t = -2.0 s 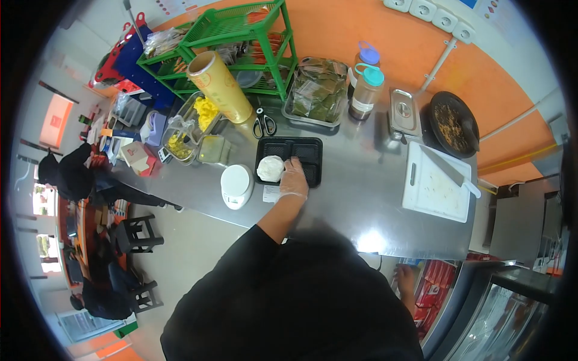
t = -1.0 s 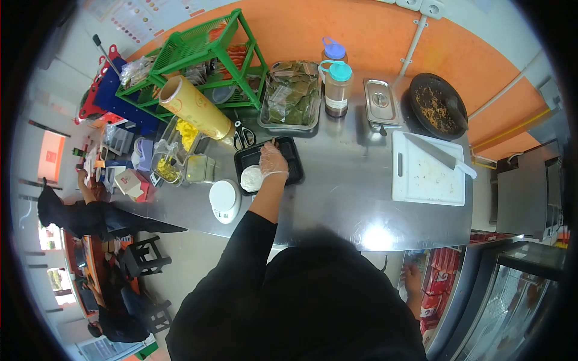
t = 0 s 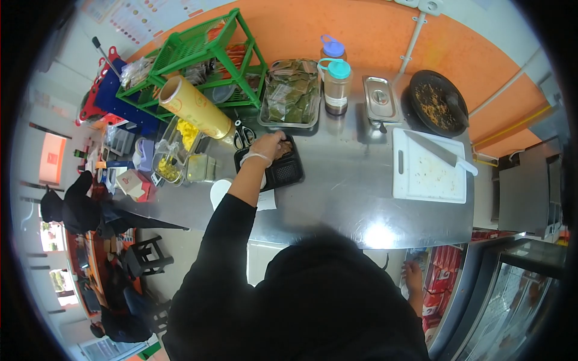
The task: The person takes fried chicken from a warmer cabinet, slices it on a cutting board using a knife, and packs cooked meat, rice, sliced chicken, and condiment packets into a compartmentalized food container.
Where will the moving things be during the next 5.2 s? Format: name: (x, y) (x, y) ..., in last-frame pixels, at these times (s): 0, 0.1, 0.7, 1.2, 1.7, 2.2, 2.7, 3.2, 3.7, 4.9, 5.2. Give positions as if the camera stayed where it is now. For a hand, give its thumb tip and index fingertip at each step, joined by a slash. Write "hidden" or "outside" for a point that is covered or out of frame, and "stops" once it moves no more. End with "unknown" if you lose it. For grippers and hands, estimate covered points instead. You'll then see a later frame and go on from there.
sliding glass warmer door: hidden hidden hidden (505, 306) (518, 320) (494, 360) hidden hidden hidden hidden hidden
left hand: (279, 145)/(283, 138) (279, 144)/(281, 138) (281, 145)/(282, 141) (287, 133)/(284, 123) (516, 254)/(526, 252) unknown
right hand: (407, 263)/(405, 260) (407, 263)/(405, 260) (406, 265)/(405, 262) (436, 276)/(445, 273) (519, 286)/(528, 278) (500, 323)/(508, 318) (486, 352)/(490, 352) unknown

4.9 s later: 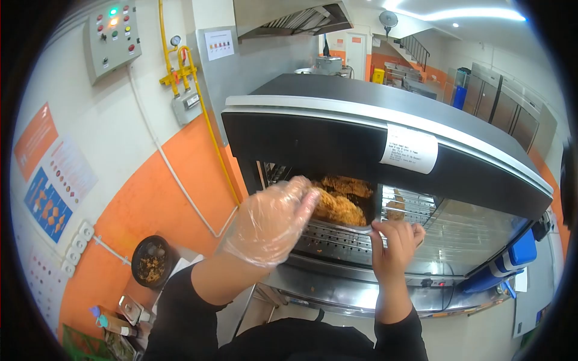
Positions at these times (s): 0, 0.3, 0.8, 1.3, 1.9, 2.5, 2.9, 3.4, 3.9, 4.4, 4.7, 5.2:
sliding glass warmer door: (461, 239) (461, 239) (461, 239) (463, 238) (373, 226) (312, 221) (332, 218) (353, 215) stops
metal pan of fried chicken fillets: (332, 200) (323, 189) (325, 181) hidden hidden hidden hidden hidden hidden hidden hidden hidden
breaded fried chicken fillet: (336, 208) (309, 186) (314, 180) (278, 206) (182, 310) (188, 295) stops
white-handled kitchen knife: (180, 280) (180, 280) (180, 280) (180, 280) (180, 280) (180, 280) (180, 282) (185, 293) (192, 298) stops
left hand: (314, 193)/(305, 188) (294, 192)/(284, 180) (307, 184)/(288, 176) (267, 221)/(253, 205) (187, 313)/(175, 314) (190, 299)/(181, 299) (184, 307)/(176, 306) (167, 271)/(166, 273) (175, 275)/(176, 280) (173, 279)/(175, 283) stops
right hand: (373, 228)/(378, 224) (366, 202)/(371, 197) (361, 192)/(368, 184) (411, 248)/(425, 243) (300, 238)/(318, 220) (199, 241)/(200, 232) (189, 269)/(180, 267) (201, 296)/(198, 291) (205, 302)/(204, 297) stops

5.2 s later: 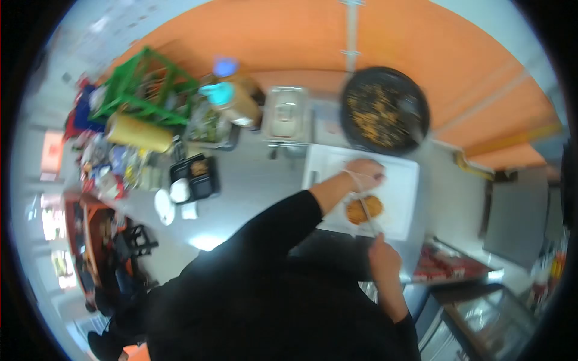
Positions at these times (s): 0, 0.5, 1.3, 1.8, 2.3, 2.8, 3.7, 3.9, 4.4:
left hand: (382, 176)/(377, 175) (376, 180)/(374, 175) (385, 187)/(391, 182) (378, 184)/(382, 180) (379, 185)/(383, 182) (377, 186)/(383, 182) (377, 182)/(383, 172) (375, 179)/(373, 178) (377, 178)/(379, 175)
right hand: (374, 246)/(379, 236) (375, 241)/(380, 235) (375, 241)/(380, 236) (374, 242)/(379, 238) (373, 242)/(378, 238) (373, 242)/(379, 236) (371, 223)/(372, 221) (371, 236)/(375, 231) (371, 234)/(375, 231)

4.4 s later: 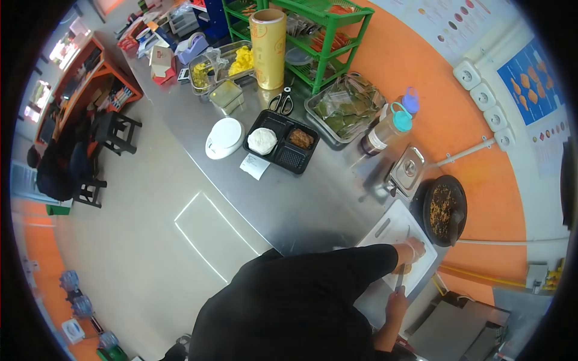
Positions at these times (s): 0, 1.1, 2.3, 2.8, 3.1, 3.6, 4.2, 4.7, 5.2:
white-handled kitchen knife: (402, 271) (398, 268) (399, 275) (402, 277) (401, 278) (402, 275) (390, 269) (389, 274) (386, 269)
left hand: (415, 254)/(415, 253) (414, 254)/(414, 252) (427, 258)/(421, 256) (437, 261)/(432, 258) (433, 260)/(427, 257) (434, 258)/(428, 256) (421, 251)/(416, 249) (427, 251)/(424, 250) (417, 246)/(414, 245)
right hand: (395, 290)/(398, 289) (395, 288)/(397, 287) (399, 294)/(399, 297) (396, 296)/(396, 297) (399, 295)/(399, 298) (397, 296)/(399, 298) (386, 295)/(388, 296) (382, 296)/(387, 292) (383, 292)/(386, 291)

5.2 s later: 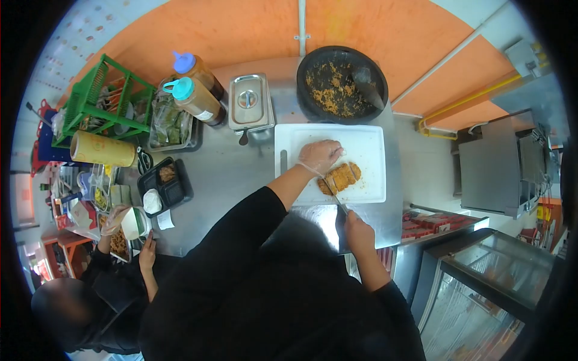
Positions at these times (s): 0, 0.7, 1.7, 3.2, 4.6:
breaded fried chicken fillet: (340, 179) (344, 177) (167, 195) hidden (158, 206)
white-handled kitchen knife: (332, 193) (366, 174) (360, 169) (364, 175) (364, 175)
left hand: (337, 148)/(335, 148) (346, 194)/(335, 163) (182, 200)/(168, 180) (173, 190)/(170, 184) (250, 183)/(247, 163)
right hand: (348, 218)/(351, 214) (379, 205)/(386, 204) (373, 204)/(381, 194) (374, 229)/(375, 225) (369, 234)/(370, 232)

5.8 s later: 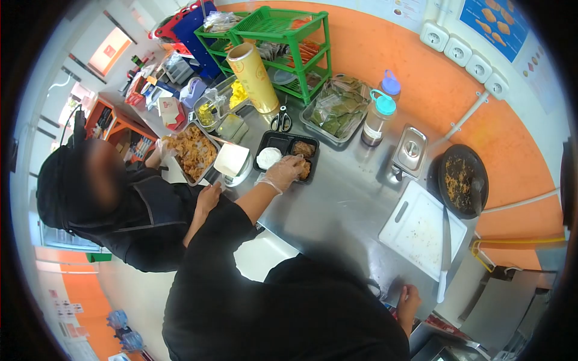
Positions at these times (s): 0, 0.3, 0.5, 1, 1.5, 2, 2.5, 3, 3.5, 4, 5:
left hand: (298, 174)/(305, 162) (310, 182)/(307, 158) (315, 181)/(308, 156) (312, 174)/(295, 155) (312, 178)/(291, 158) (406, 208)/(410, 195) (320, 229)/(327, 218) (240, 305)/(240, 303) (240, 319)/(239, 320) (233, 296)/(235, 299) (232, 291)/(234, 292)
right hand: (405, 286)/(406, 285) (404, 285)/(404, 285) (403, 286)/(403, 286) (402, 283)/(403, 283) (404, 274)/(405, 273) (399, 257)/(406, 249) (385, 235)/(387, 236) (334, 122)/(340, 104) (332, 112)/(333, 97) (338, 113)/(343, 106) (324, 105)/(326, 101)

